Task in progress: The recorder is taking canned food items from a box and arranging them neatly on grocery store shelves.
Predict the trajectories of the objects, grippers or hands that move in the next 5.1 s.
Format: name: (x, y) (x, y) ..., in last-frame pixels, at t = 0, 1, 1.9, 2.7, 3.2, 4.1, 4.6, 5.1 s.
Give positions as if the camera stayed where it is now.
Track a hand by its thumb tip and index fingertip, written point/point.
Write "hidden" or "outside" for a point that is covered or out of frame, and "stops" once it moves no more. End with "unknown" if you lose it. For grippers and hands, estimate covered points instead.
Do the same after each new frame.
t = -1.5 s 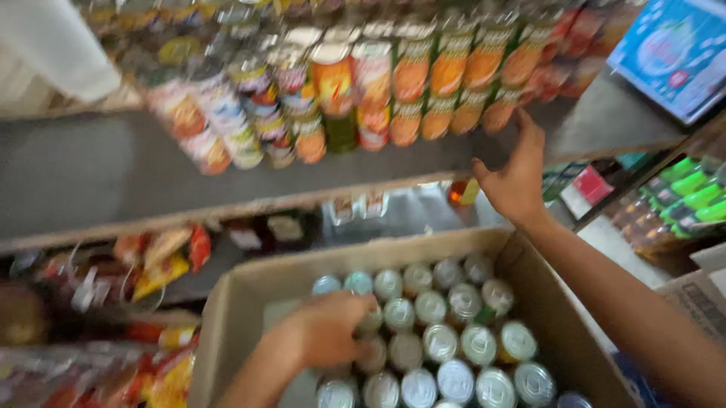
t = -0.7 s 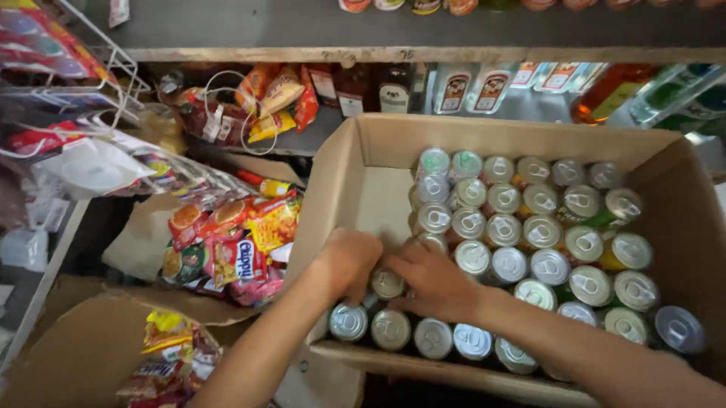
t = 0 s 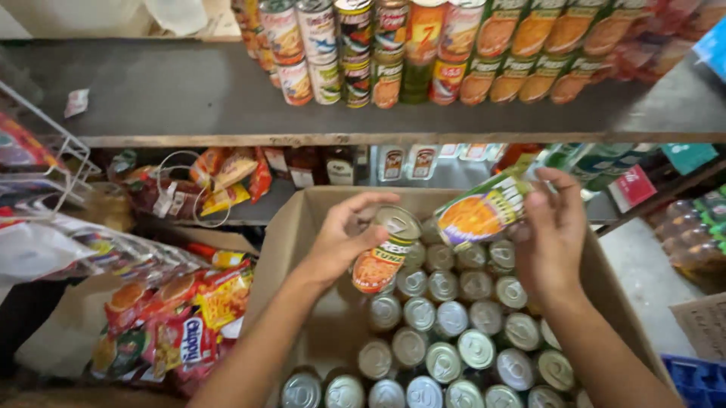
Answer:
green Fresca tuna can with red-orange picture: (383, 252) (404, 289) (408, 283) (552, 185) (632, 88) (597, 71) stops
green Fresca tuna can with purple band: (484, 211) (454, 228) (444, 216) (612, 113) (709, 5) (655, 9) stops
light green Fresca can: hidden hidden hidden hidden hidden hidden (300, 384) (292, 400)
left hand: (386, 233)/(396, 200) (416, 260)/(427, 239) (409, 250)/(422, 228) (552, 169)/(544, 135) (664, 108)/(630, 67) (515, 206)/(520, 179) (335, 359)/(343, 327) (320, 407)/(304, 370)
right hand: (536, 197)/(543, 173) (480, 217)/(481, 176) (443, 245)/(454, 188) (541, 184)/(606, 126) (632, 78)/(707, 29) (559, 119)/(615, 63) (416, 367)/(383, 322) outside/(324, 376)

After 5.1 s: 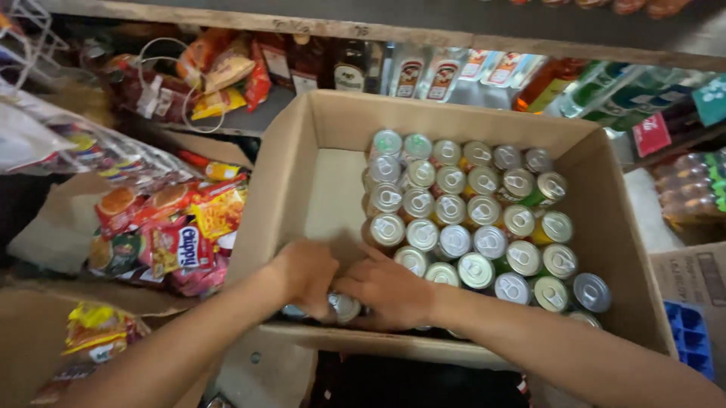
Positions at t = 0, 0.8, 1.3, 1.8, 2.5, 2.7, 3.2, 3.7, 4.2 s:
light green Fresca can: (297, 308) (342, 258) (375, 221) (454, 187) (466, 202) (469, 198) (462, 182) (451, 188) (451, 181)
green 555 sardines can: (344, 306) (438, 204) (588, 141) (541, 148) (508, 157) (506, 157) (498, 140) (486, 154) (454, 118)
left hand: (324, 317)/(310, 283) (316, 269)/(312, 263) (365, 247)/(372, 187) (454, 196)/(446, 133) (469, 224)/(463, 163) (474, 219)/(459, 156) (470, 198)/(450, 132) (462, 209)/(455, 142) (465, 179)/(431, 127)
right hand: (357, 326)/(331, 290) (447, 201)/(476, 156) (657, 132)/(669, 110) (585, 145)/(608, 105) (528, 164)/(547, 116) (525, 165)/(547, 116) (483, 186)/(498, 143) (472, 192)/(494, 136) (455, 211)/(473, 143)

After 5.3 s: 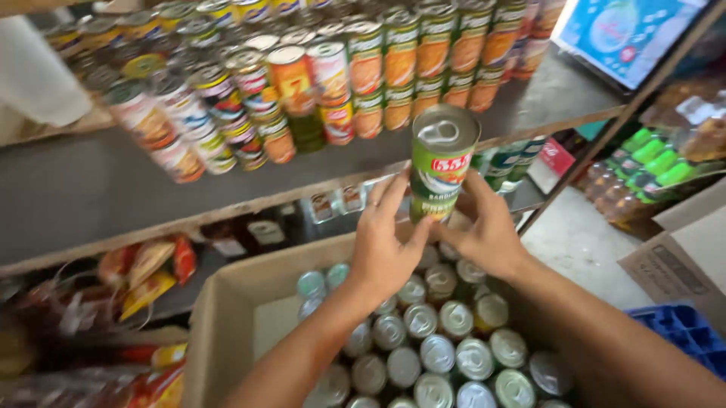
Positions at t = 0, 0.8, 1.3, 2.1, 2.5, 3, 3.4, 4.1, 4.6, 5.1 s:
light green Fresca can: (432, 207) (511, 68) (506, 74) stops
green 555 sardines can: (442, 153) (529, 16) (523, 22) stops
white Century tuna can: (312, 284) (312, 284) (312, 284) (312, 284) (310, 274) (285, 265) (348, 306) (359, 314) (365, 335) (365, 328)
white Century tuna can: (338, 277) (338, 277) (338, 277) (338, 277) (331, 270) (340, 248) (385, 276) (382, 282) (365, 278) (363, 274)
left hand: (433, 218)/(410, 167) (515, 126)/(506, 77) (462, 161)/(468, 133) (298, 289)/(328, 267) (306, 276)/(312, 267) (302, 280)/(281, 250) (357, 325)/(345, 255) (372, 331)/(367, 271) (363, 332)/(359, 277) (365, 324)/(360, 274)
right hand: (426, 228)/(441, 167) (506, 89)/(522, 58) (496, 108)/(525, 68) (360, 279)/(359, 258) (328, 284)/(341, 251) (348, 248)/(364, 216) (412, 268)/(425, 234) (392, 302)/(396, 248) (380, 310)/(383, 248) (370, 318)/(386, 248)

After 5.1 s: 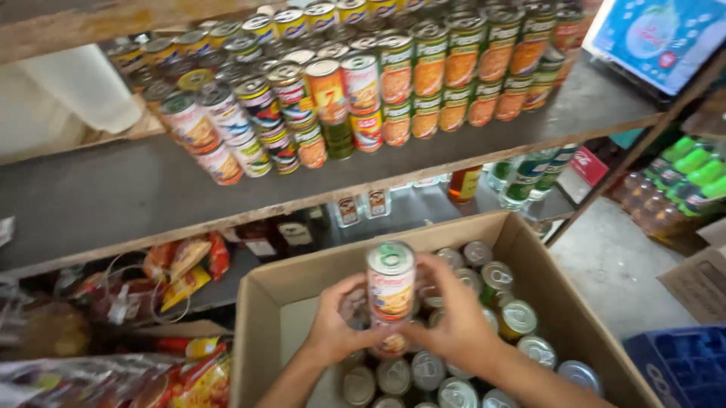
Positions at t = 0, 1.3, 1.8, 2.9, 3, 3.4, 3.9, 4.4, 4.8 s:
white Century tuna can: (390, 337) (577, 92) (572, 91) (574, 92) (575, 90) (571, 94) (571, 80) (563, 72) (550, 83)
white Century tuna can: (390, 283) (575, 52) (582, 47) (606, 40) (604, 40) (598, 43) (593, 32) (582, 18) (566, 23)
left hand: (390, 333)/(386, 283) (583, 94)/(563, 70) (578, 103)/(560, 69) (582, 97)/(568, 68) (578, 100)/(566, 69) (579, 97)/(563, 67) (567, 93)/(561, 83) (571, 94)/(545, 69) (512, 152)/(513, 135)
right hand: (396, 328)/(413, 258) (574, 102)/(609, 66) (570, 55)/(597, 47) (589, 84)/(598, 90) (589, 84)/(620, 75) (575, 92)/(605, 52) (561, 94)/(591, 67) (550, 88)/(585, 56) (511, 164)/(515, 125)

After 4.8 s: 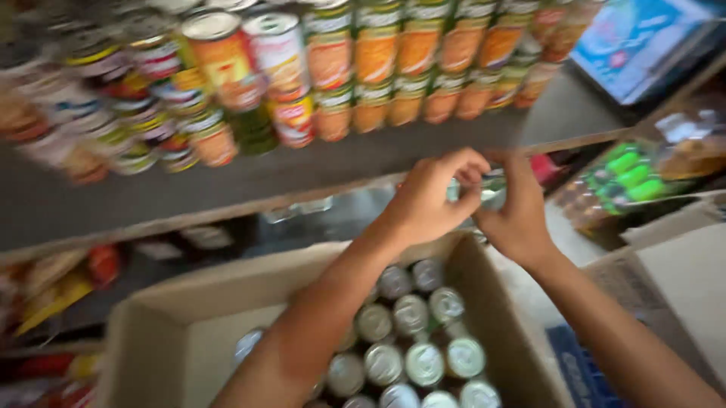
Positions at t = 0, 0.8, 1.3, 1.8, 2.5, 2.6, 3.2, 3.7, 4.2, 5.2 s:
white Young's Town can: hidden (269, 349) (268, 329) (273, 333) (257, 316) (235, 298) (89, 187) (92, 175) (106, 174) (101, 178)
white Young's Town can: hidden (279, 365) (270, 341) (239, 364) (236, 293) (215, 271) (27, 127) (20, 109) (31, 114) (15, 130)
left hand: (480, 190)/(484, 168) (241, 383)/(275, 350) (254, 360)/(262, 321) (283, 368)/(274, 302) (267, 348)/(243, 286) (243, 326)/(200, 272) (100, 185)/(30, 148) (84, 160)/(26, 147) (112, 179)/(37, 150) (244, 403)/(264, 354)
right hand: (476, 199)/(487, 152) (306, 369)/(275, 341) (304, 325)/(293, 294) (286, 329)/(270, 293) (273, 316)/(283, 240) (257, 326)/(261, 255) (92, 190)/(89, 127) (41, 157)/(72, 120) (171, 242)/(167, 196) (318, 387)/(302, 351)

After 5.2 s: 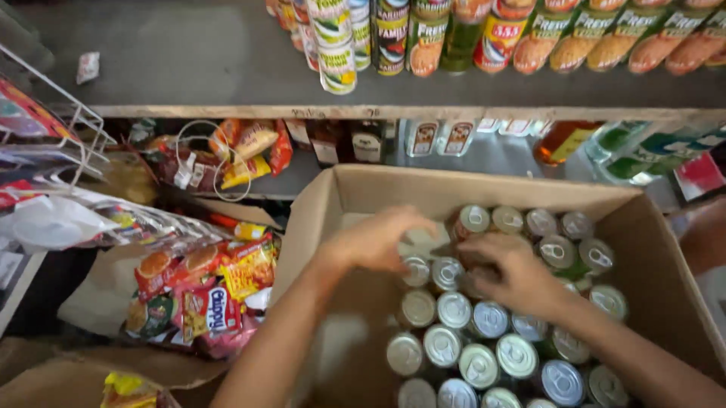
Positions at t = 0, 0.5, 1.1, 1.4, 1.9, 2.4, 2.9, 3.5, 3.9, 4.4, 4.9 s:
white Young's Town can: (337, 66) (337, 66) (337, 66) (337, 66) (337, 66) (337, 66) (337, 66) (337, 66) (337, 66) (336, 53) (332, 47)
white Young's Town can: (329, 19) (329, 19) (329, 19) (329, 19) (329, 19) (329, 19) (329, 19) (329, 19) (329, 19) outside outside
yellow-orange Wow Ulam can: (415, 271) (412, 272) (455, 267) (471, 290) (485, 288) (479, 275) (481, 274) (419, 142) (384, 55) (377, 59) (373, 52)
yellow-orange Wow Ulam can: (447, 273) (442, 272) (541, 231) (543, 255) (544, 261) (525, 246) (519, 242) (443, 86) outside outside outside
left hand: (406, 270)/(432, 237) (409, 289)/(430, 252) (459, 265)/(466, 207) (487, 293)/(488, 241) (511, 312)/(502, 251) (510, 296)/(490, 235) (513, 291)/(487, 228) (459, 142)/(414, 91) (389, 56)/(358, 15) (349, 47)/outside (348, 60)/(311, 14)
right hand: (467, 277)/(458, 246) (441, 290)/(443, 267) (582, 216)/(595, 176) (564, 248)/(577, 204) (539, 266)/(563, 206) (520, 268)/(556, 212) (510, 268)/(548, 228) (425, 169)/(452, 112) (385, 68)/(406, 22) (368, 82)/(396, 26) (390, 98)/(409, 42)

